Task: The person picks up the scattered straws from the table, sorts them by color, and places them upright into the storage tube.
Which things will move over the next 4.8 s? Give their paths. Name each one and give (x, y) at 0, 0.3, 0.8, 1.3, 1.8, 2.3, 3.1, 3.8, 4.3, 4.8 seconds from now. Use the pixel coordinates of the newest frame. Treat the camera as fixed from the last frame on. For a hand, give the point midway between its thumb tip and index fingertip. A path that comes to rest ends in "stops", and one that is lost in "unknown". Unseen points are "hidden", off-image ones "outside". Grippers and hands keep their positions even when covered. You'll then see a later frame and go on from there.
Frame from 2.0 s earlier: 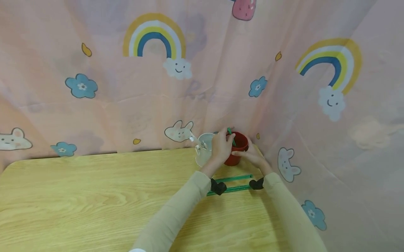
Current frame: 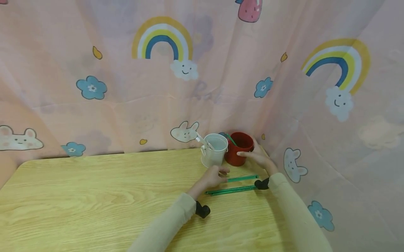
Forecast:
green wrapped straw: (232, 180) (232, 180) (231, 181) (229, 183) (221, 180) (221, 167) (237, 141) (238, 131) (237, 140) (237, 142)
left hand: (234, 175) (233, 180) (230, 181) (226, 182) (219, 179) (223, 169) (240, 148) (245, 132) (246, 133) (244, 129)

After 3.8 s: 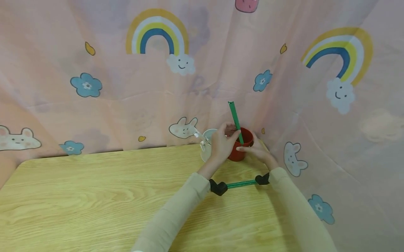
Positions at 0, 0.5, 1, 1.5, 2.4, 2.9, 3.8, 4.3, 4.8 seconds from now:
green wrapped straw: (237, 126) (237, 136) stops
green wrapped straw: (235, 183) (235, 183) (235, 183) (235, 183) (235, 183) (235, 183) (231, 179) (230, 180) (227, 180)
left hand: (244, 128) (245, 128) (243, 125) (239, 139) (241, 165) (242, 175) (233, 180) stops

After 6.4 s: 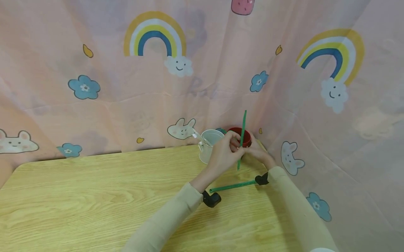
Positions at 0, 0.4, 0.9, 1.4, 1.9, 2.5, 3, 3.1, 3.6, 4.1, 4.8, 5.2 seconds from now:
green wrapped straw: (242, 141) (243, 129) (242, 123) (237, 121) (235, 132) (229, 132) stops
left hand: (247, 144) (248, 133) (246, 127) (242, 123) (239, 131) (235, 129) (235, 145) (235, 149) (234, 161) (241, 172) (240, 180) (231, 180)

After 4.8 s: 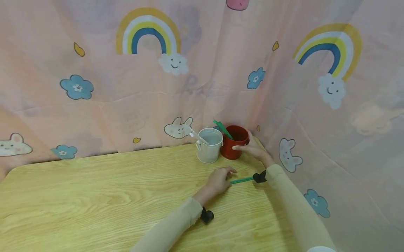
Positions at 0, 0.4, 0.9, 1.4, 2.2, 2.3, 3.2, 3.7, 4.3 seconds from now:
green wrapped straw: (233, 182) (227, 179) (215, 182) (217, 172) (232, 144) (234, 139) (231, 123) (230, 129) (227, 132)
left hand: (238, 178) (229, 178) (219, 182) (221, 173) (237, 149) (240, 144) (239, 125) (237, 130) (232, 134)

